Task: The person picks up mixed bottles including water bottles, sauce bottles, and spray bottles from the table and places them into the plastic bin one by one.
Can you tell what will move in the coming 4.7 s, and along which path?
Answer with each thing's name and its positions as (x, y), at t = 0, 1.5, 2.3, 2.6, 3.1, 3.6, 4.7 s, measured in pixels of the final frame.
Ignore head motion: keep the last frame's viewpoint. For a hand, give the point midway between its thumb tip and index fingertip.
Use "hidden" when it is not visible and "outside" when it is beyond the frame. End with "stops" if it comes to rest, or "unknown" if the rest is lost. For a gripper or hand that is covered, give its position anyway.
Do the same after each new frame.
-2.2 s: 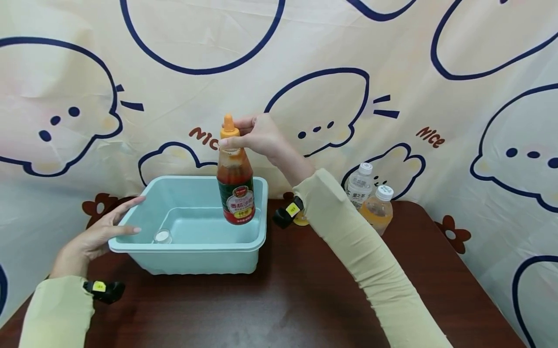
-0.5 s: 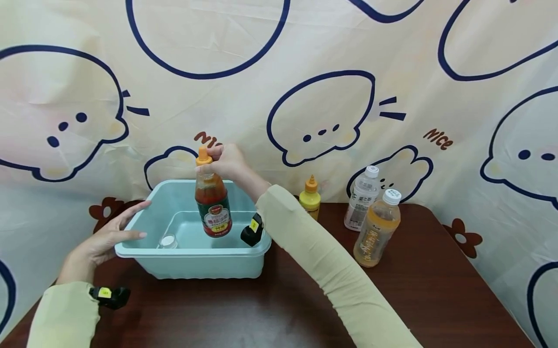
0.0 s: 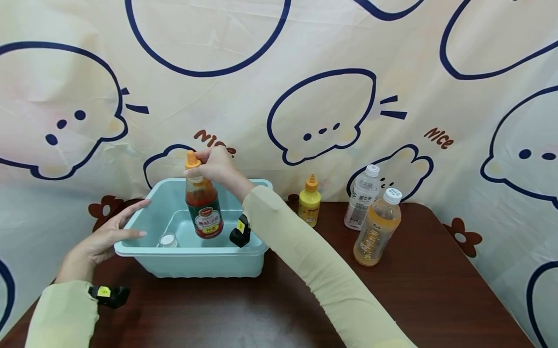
red ketchup bottle with orange cap: (202, 202) (186, 212) (181, 217) stops
right hand: (182, 164) (164, 179) (157, 183) (151, 178) (159, 170) (173, 164) (215, 153)

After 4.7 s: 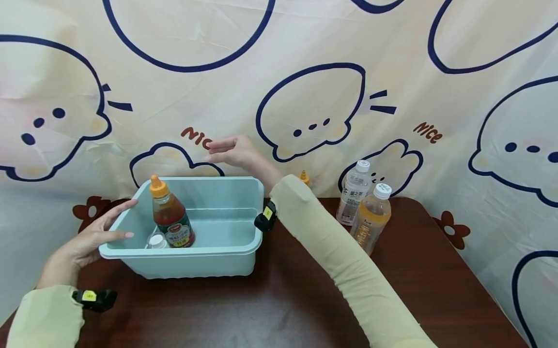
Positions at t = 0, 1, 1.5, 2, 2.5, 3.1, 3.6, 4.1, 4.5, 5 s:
right hand: (203, 151) (235, 149) (254, 150) (267, 149) (277, 150) (285, 153) (293, 157) (295, 164) (295, 170) (295, 174)

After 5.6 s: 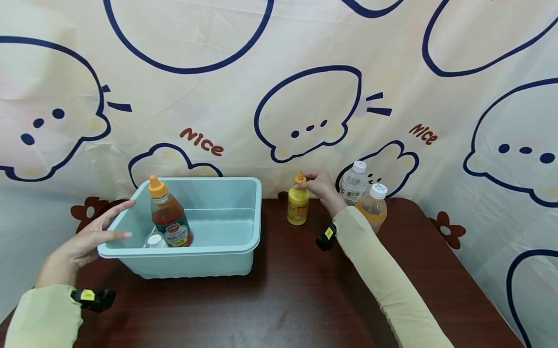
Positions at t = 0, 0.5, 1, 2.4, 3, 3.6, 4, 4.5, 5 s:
yellow mustard squeeze bottle: (298, 201) (298, 201) (298, 201) (296, 194) (293, 189) (290, 185) (289, 182) (281, 175) (270, 173)
right hand: (294, 180) (293, 181) (293, 181) (290, 170) (286, 164) (282, 158) (281, 154) (274, 144) (261, 141)

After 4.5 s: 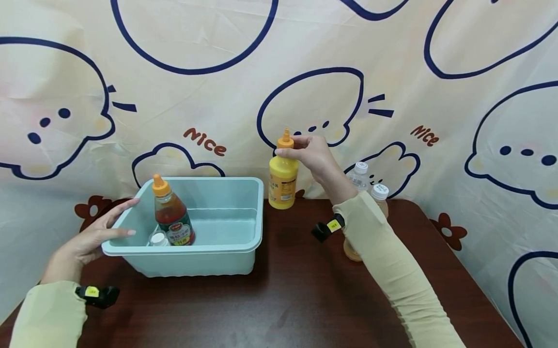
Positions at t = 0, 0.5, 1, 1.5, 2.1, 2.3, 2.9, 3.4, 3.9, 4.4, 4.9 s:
yellow mustard squeeze bottle: (283, 175) (273, 172) (256, 173) (240, 178) (225, 189) (222, 191) (213, 193) (206, 193) (206, 197) (205, 198) (207, 202)
right hand: (276, 144) (264, 141) (245, 142) (227, 149) (211, 161) (208, 163) (200, 164) (192, 166) (192, 171) (191, 174) (193, 178)

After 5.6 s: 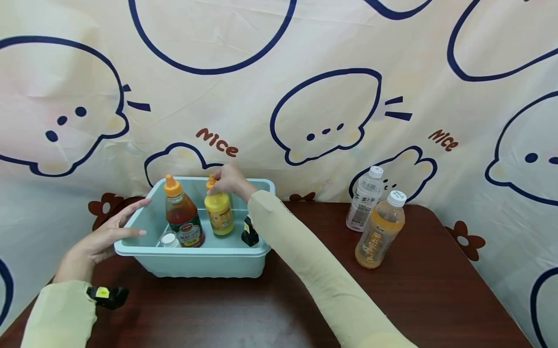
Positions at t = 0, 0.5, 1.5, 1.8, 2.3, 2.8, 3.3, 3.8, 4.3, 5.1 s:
right hand: (204, 188) (203, 191) (201, 184) (205, 176) (218, 167) (230, 163) (250, 155) (264, 158) (282, 157) (317, 152)

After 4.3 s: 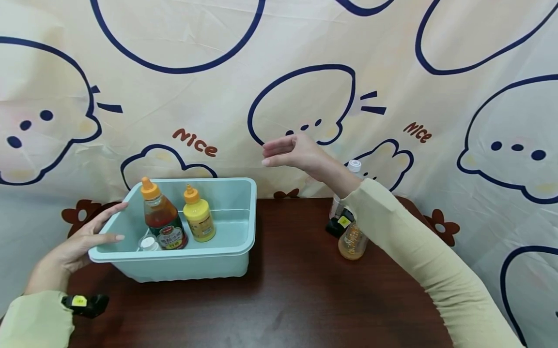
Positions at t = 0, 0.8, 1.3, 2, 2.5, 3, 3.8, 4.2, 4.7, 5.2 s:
amber drink bottle with white cap: (356, 236) (356, 236) (356, 236) (356, 236) (356, 236) (356, 236) (356, 236) (356, 222) (354, 221) (350, 218)
right hand: (259, 155) (293, 149) (318, 148) (345, 151) (358, 157) (367, 171) (364, 188) (360, 193) (358, 190) (355, 185)

